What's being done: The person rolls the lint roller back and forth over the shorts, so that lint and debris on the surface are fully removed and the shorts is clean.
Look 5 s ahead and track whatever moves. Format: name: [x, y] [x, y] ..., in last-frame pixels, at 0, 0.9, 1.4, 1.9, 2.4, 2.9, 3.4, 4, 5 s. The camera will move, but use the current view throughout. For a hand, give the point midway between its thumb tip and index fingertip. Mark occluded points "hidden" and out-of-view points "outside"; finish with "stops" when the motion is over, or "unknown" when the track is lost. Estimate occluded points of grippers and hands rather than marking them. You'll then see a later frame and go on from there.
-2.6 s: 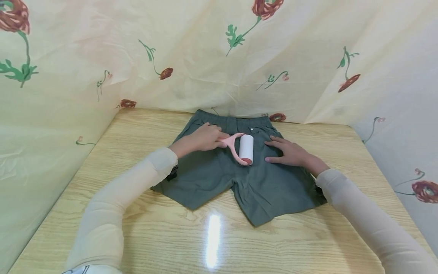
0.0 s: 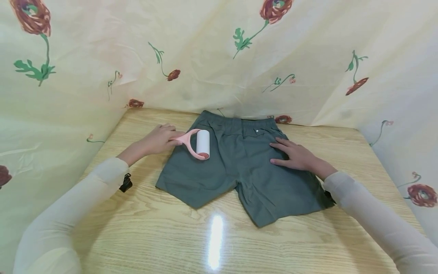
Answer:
pink lint roller with white roll: [198, 143] [190, 140] [189, 136] [180, 125] [175, 118] stops
left hand: [191, 139] [182, 137] [180, 133] [172, 125] [166, 120] stops

